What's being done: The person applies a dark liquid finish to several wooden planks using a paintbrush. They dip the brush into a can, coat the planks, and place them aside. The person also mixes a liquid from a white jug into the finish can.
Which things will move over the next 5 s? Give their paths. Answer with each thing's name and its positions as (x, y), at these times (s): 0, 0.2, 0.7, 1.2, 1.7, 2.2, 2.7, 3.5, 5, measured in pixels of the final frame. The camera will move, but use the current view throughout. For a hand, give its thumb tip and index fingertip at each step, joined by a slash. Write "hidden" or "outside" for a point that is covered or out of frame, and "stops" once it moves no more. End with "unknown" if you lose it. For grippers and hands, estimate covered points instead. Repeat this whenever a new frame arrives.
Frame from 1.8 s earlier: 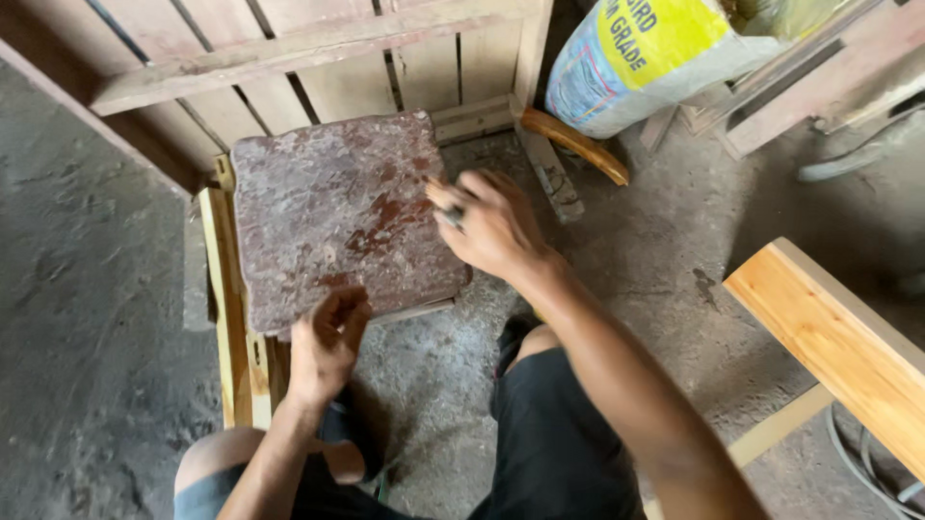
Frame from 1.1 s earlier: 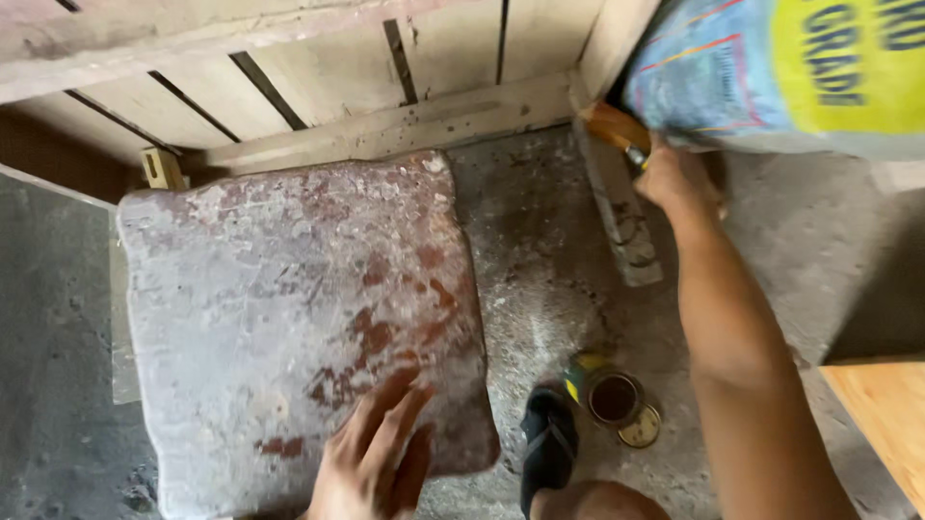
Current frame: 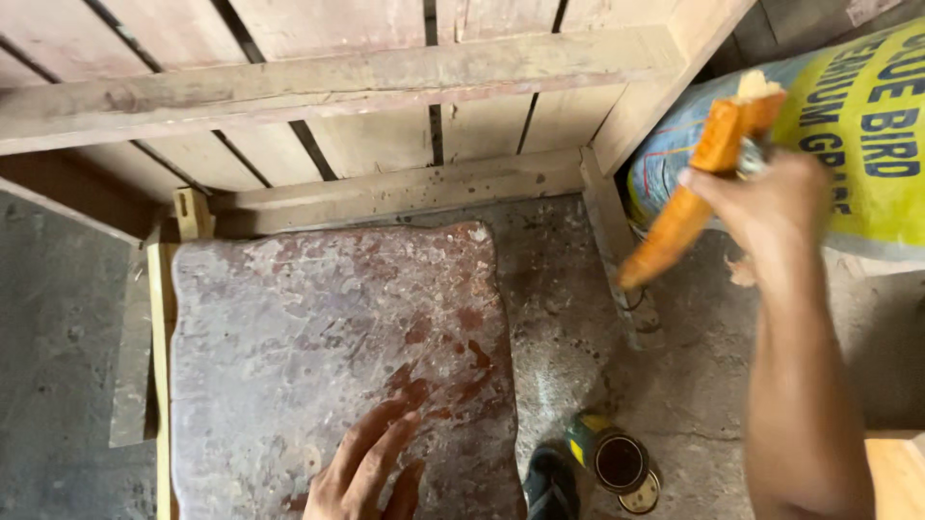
yellow-handled paintbrush: (749, 181) (671, 211) (622, 114) (611, 357) (668, 418) (693, 366) (560, 369) (470, 463) (713, 489)
short varnished wood piece: (697, 188) (624, 184) (593, 141) (697, 356) stops
worn reddish-brown square stool: (344, 383) (344, 383) (344, 383) (344, 383) (489, 389) (545, 362) (501, 375) stops
long curved plank with mortise slots: (192, 215) (192, 215) (192, 215) (192, 215) (192, 215) (192, 215) (338, 323) (324, 388) (456, 376)
left hand: (416, 464)/(411, 416) (411, 463)/(405, 417) (409, 490)/(398, 445) (371, 485)/(311, 426) (349, 392)/(365, 413) (333, 516)/(297, 456) (292, 467)/(253, 456) outside outside
right hand: (693, 179)/(742, 184) (628, 162)/(655, 166) (586, 100)/(626, 96) (541, 318)/(570, 309) (610, 400)/(619, 383) (668, 371)/(688, 343) (578, 411)/(585, 404) (486, 487)/(485, 485) (702, 481)/(711, 475)

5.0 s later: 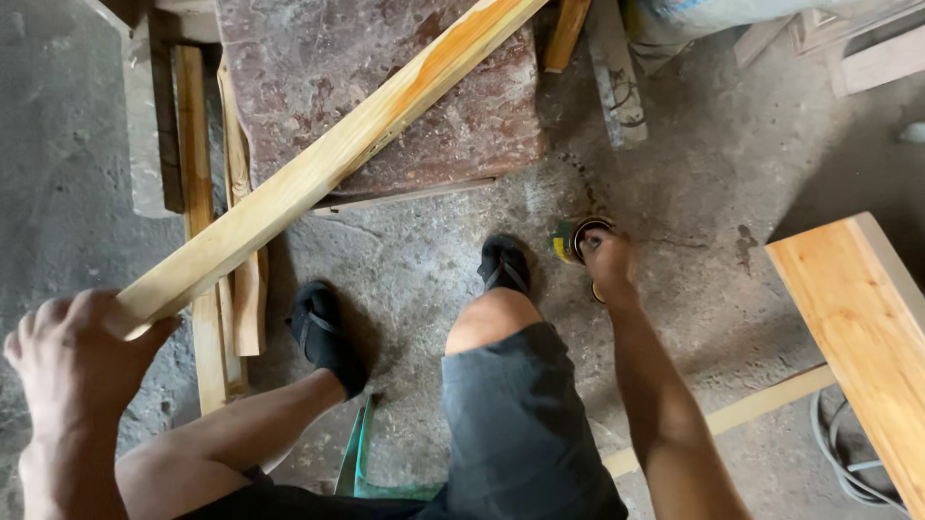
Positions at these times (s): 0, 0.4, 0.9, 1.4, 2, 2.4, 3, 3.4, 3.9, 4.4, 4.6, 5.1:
yellow-handled paintbrush: (590, 240) (636, 238) (643, 220) (738, 192) (270, 261) (258, 231) (169, 289) (195, 248) (296, 191) (451, 147) (587, 84) (685, 68)
long curved plank with mortise slots: (354, 142) (325, 145) (341, 110) (405, 77) (404, 139) (354, 161) (336, 171) (327, 165) (366, 131) (443, 147) (456, 147) (449, 171)
left hand: (171, 325)/(110, 308) (167, 330)/(106, 322) (151, 287)/(103, 274) (180, 298)/(140, 277) (127, 272)/(201, 289) (99, 285)/(184, 306) (80, 292)/(197, 295) (71, 292)/(174, 305) (106, 277)/(147, 295) (113, 245)/(139, 258) (112, 235)/(135, 246) (110, 263)/(130, 271)
right hand: (581, 235)/(588, 230) (653, 241)/(658, 237) (653, 223)/(662, 220) (807, 209)/(751, 203) (246, 267)/(260, 263) (245, 226)/(245, 219) (166, 286)/(165, 275) (191, 254)/(191, 245) (296, 196)/(295, 180) (459, 160)/(450, 139) (590, 98)/(588, 79) (680, 82)/(680, 64)

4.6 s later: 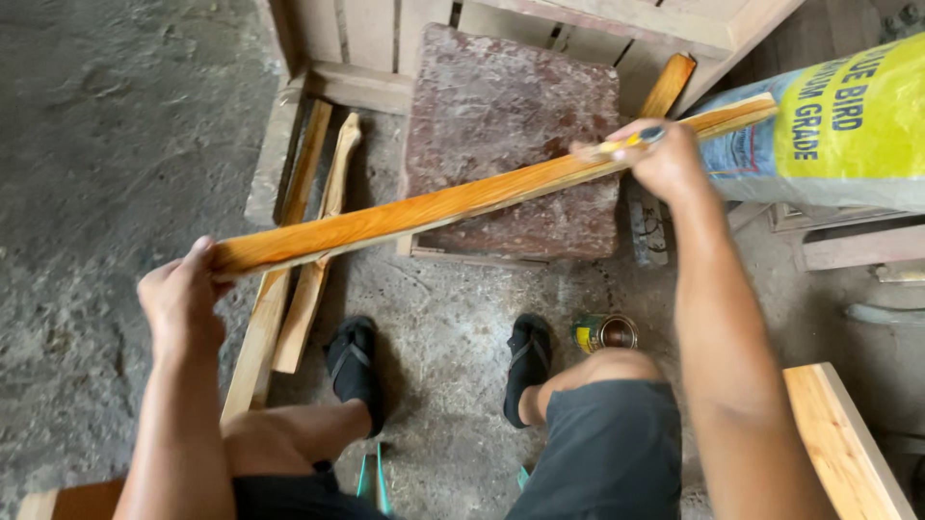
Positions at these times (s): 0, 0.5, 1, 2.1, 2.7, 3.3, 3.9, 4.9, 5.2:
yellow-handled paintbrush: (616, 144) (673, 143) (691, 120) (555, 190) (713, 95) (720, 58) (430, 204) (450, 218) (430, 239)
long curved plank with mortise slots: (506, 188) (485, 212) (478, 211) (475, 229) (475, 229) (504, 217) (575, 172) (474, 173) (479, 171)
left hand: (207, 241)/(220, 254) (199, 266)/(210, 277) (466, 256)/(452, 213) (354, 258)/(319, 231) (356, 277)/(317, 245) (296, 319)/(258, 309) (329, 259)/(320, 238) (306, 310)/(307, 321) (263, 274)/(298, 312)
right hand: (618, 154)/(616, 142) (670, 152)/(670, 140) (689, 130)/(690, 118) (554, 198)/(552, 189) (712, 102)/(720, 92) (701, 67)/(720, 57) (423, 208)/(425, 199) (439, 223)/(443, 208) (414, 241)/(414, 232)

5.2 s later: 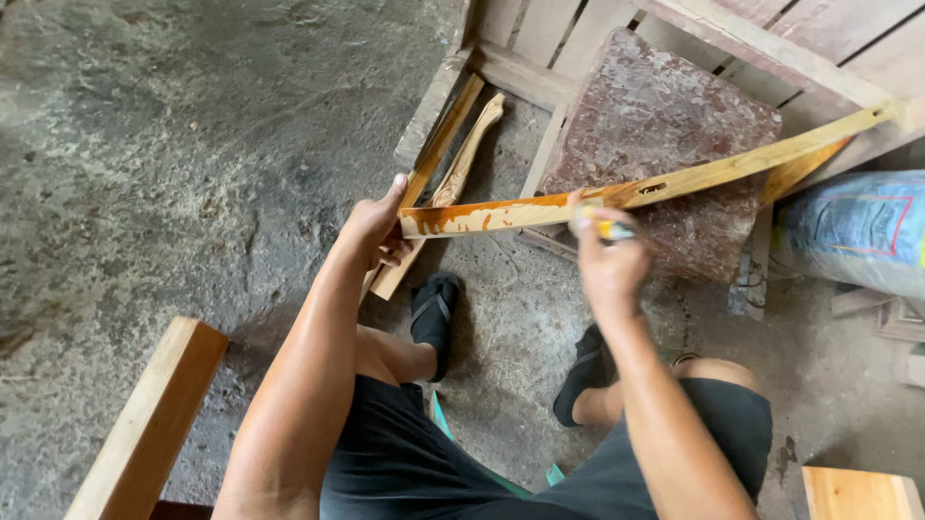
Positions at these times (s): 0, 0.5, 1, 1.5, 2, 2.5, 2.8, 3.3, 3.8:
yellow-handled paintbrush: (600, 225) (538, 222) (450, 218) (587, 202) (563, 199) (567, 188) (549, 213) (451, 237) (452, 214)
long curved plank with mortise slots: (650, 189) (640, 205) (629, 207) (627, 193) (619, 190) (597, 175) (613, 184) (609, 191) (562, 206)
left hand: (403, 176)/(406, 229) (386, 161)/(405, 210) (381, 151)/(402, 192) (393, 238)/(378, 214) (387, 230)/(377, 207) (385, 223)/(374, 245) (403, 220)/(387, 247) (366, 158)/(327, 141) (359, 156)/(320, 142)
right hand: (582, 220)/(587, 211) (526, 214)/(530, 212) (435, 215)/(441, 216) (571, 201)/(577, 207) (540, 200)/(547, 209) (558, 185)/(556, 185) (543, 211)/(544, 214) (456, 234)/(460, 228) (435, 214)/(439, 208)

